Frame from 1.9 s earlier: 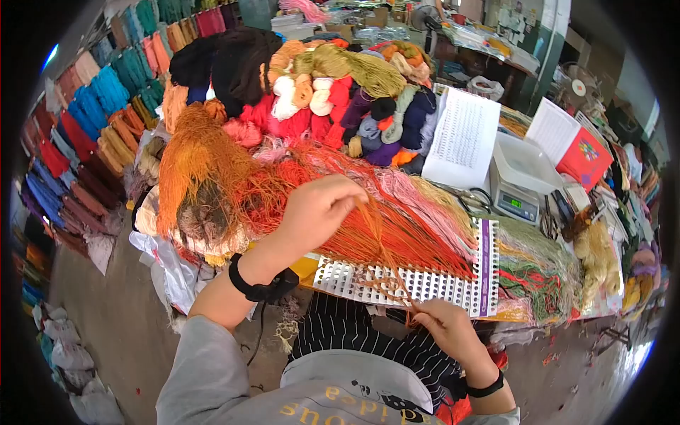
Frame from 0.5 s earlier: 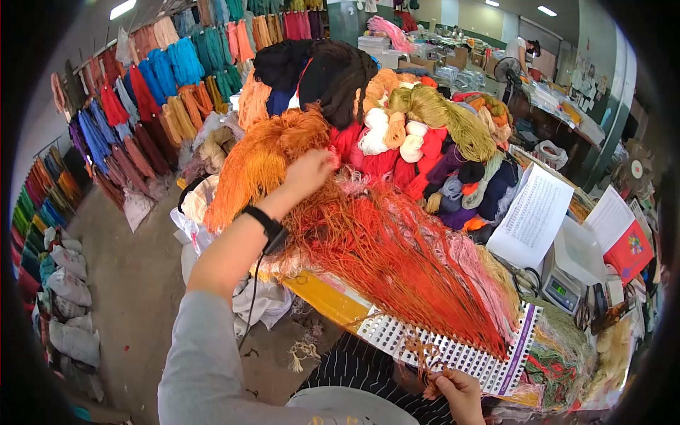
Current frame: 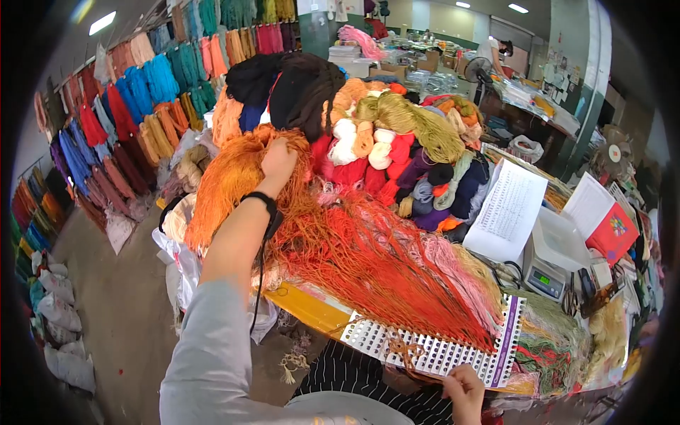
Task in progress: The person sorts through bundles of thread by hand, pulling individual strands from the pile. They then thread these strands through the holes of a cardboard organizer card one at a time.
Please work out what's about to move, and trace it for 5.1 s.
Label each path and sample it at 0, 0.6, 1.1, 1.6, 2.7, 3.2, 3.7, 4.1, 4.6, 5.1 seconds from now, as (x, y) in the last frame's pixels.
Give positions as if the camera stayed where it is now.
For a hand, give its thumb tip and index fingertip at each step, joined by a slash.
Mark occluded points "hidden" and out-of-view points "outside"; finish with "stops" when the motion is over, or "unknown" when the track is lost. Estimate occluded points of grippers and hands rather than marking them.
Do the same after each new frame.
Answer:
golden-orange thread skein: (278, 159) (436, 360) (484, 399) (484, 397) (478, 410) outside outside outside (488, 424) (475, 420)
left hand: (294, 156)/(285, 145) (393, 315)/(411, 304) (460, 414)/(490, 370) (468, 401)/(482, 371) (461, 396)/(460, 387) outside (478, 382)/(481, 383) (468, 355)/(470, 354) (423, 382)/(424, 380) (383, 382)/(401, 373)
right hand: (451, 378)/(447, 383) (471, 366)/(441, 346) (491, 380)/(483, 369) (472, 410)/(471, 374) (524, 388)/(515, 377) outside unknown

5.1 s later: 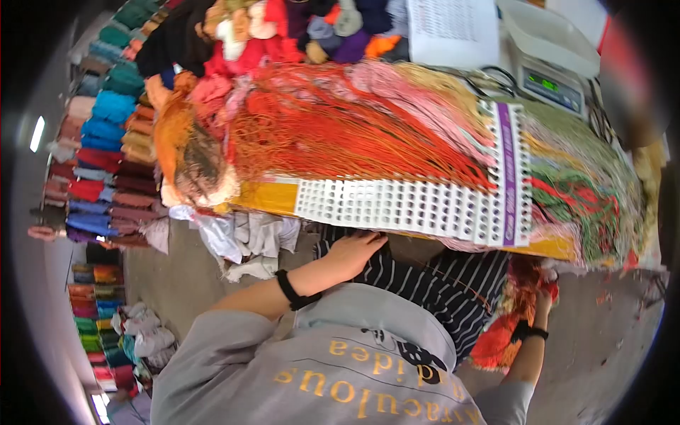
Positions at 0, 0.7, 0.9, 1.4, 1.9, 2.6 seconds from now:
golden-orange thread skein: (526, 287) (498, 315) stops
thin orange thread scrap: (459, 285) (415, 276) (396, 272) (389, 268) hidden hidden
left hand: (365, 254)/(384, 238) (360, 262)/(357, 255) (368, 271)/(365, 264) (351, 264)/(354, 256) (379, 309)/(395, 299) (373, 278)/(384, 272)
right hand: (537, 289)/(537, 288) (524, 289)/(523, 282) (465, 288)/(462, 281) (409, 270)/(410, 274) (442, 335)/(436, 321) (559, 348)/(555, 353)

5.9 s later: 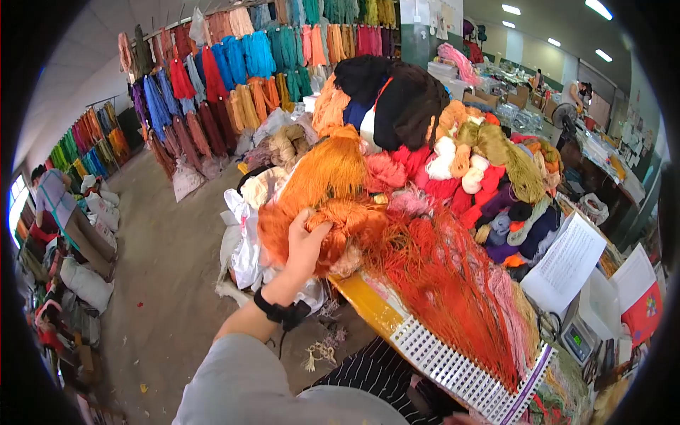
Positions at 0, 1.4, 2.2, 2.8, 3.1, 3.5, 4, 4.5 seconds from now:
rust-orange thread skein: (324, 228) (428, 377) (369, 336) (283, 282) (317, 308) (381, 327) (416, 359) (413, 362)
left hand: (333, 225)/(329, 218) (410, 376)/(435, 367) (337, 295)/(336, 309) (252, 151)/(300, 167) (319, 226)/(358, 253) (409, 326)/(426, 324) (425, 335)/(457, 351) (434, 345)/(455, 353)
right hand: outside/(455, 417) (441, 385)/(449, 369) (454, 387)/(452, 375) (459, 383)/(457, 378) (459, 384)/(456, 380) (437, 380)/(437, 373) (435, 370)/(435, 365) (449, 372)/(441, 374)

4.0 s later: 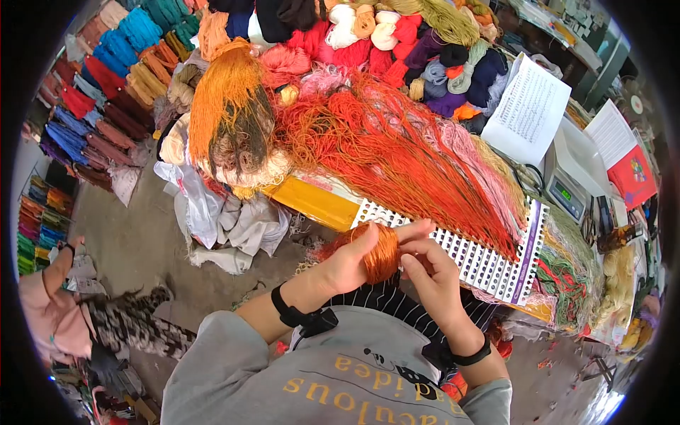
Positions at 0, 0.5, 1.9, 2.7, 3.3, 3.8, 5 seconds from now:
rust-orange thread skein: (374, 253) (374, 257) (287, 238) (386, 252) (309, 255) (285, 252) (308, 240)
length of rust-orange thread: hidden (406, 247) (390, 253) (463, 249) (428, 246) (423, 234) (413, 224)
left hand: (368, 219)/(425, 227) (391, 228)/(424, 230) (266, 190)/(278, 199) (446, 278)/(459, 266) (325, 252)/(324, 261) (277, 223)/(288, 222) (323, 218)/(326, 234)
right hand: (407, 259)/(405, 253) (424, 257)/(416, 263) (554, 261)/(547, 255) (508, 219)/(496, 229) (562, 217)/(556, 219) (590, 211)/(586, 208) (553, 228)/(549, 225)

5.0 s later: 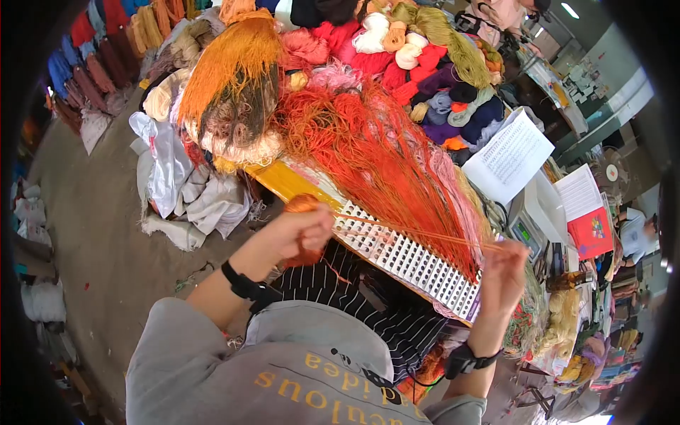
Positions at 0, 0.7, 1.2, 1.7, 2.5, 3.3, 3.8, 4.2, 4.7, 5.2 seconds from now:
rust-orange thread skein: (305, 228) (292, 212) (302, 200) (316, 203) (316, 203) (250, 138) (342, 208) (351, 210) stops
length of rust-orange thread: (414, 232) (393, 237) (350, 206) (353, 206) (356, 199) (320, 155) hidden hidden hidden hidden
white perforated organizer card: (347, 219) (347, 219) (347, 219) (352, 223) (348, 222) (348, 220) (363, 226) (383, 234) stops
left hand: (324, 210)/(324, 226) (348, 193)/(358, 205) (325, 183)/(334, 191) (349, 202)/(351, 207) (351, 205)/(354, 209) (280, 71)/(291, 93) (368, 171)/(390, 180) (373, 167)/(396, 180) (374, 164)/(398, 177) (383, 171)/(404, 184)
right hand: (526, 255)/(524, 253) (427, 266)/(423, 260) (362, 212)/(359, 214) (362, 206)/(358, 210) (361, 208)/(358, 212) (361, 210)/(357, 215) (360, 207)/(358, 202) (382, 206)/(377, 206) (394, 206)/(385, 211) (386, 208)/(380, 207)

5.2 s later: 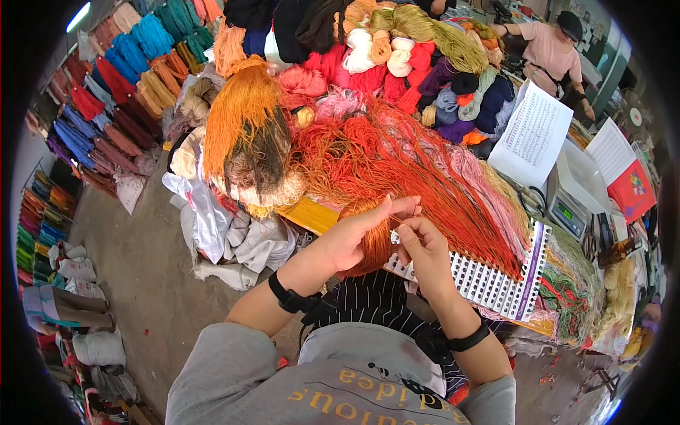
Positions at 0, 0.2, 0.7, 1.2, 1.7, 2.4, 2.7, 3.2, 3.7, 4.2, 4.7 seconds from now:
rust-orange thread skein: (370, 239) (372, 239) (366, 236) (308, 213) (269, 205) (389, 251) (364, 233) (300, 225) (312, 230) (350, 235) (349, 230)
length of rust-orange thread: (396, 219) (395, 220) (390, 224) (433, 185) (432, 230) (428, 243) (419, 249) (430, 196) (399, 223) (387, 227) (387, 227)
white perforated organizer card: (392, 259) (392, 259) (392, 259) (392, 259) (392, 259) (392, 259) (392, 259) (392, 259) (392, 259) (379, 244) (374, 245)
left hand: (387, 196)/(416, 201) (389, 200)/(418, 204) (375, 186)/(404, 189) (292, 148)/(307, 146) (267, 148)/(274, 150) (423, 262)/(432, 257) (406, 231)/(401, 252) (283, 162)/(284, 175) (341, 190)/(356, 198) (381, 228)/(386, 231) (378, 233)/(376, 238)
right hand: (401, 229)/(397, 229) (397, 229)/(395, 228) (402, 238)/(398, 244) (593, 242)/(585, 233) (616, 290)/(615, 282) (463, 221)/(453, 230) (443, 253)/(433, 266) (595, 250)/(594, 247) (444, 245)/(448, 237) (399, 230)/(396, 236) (396, 228)/(394, 233)

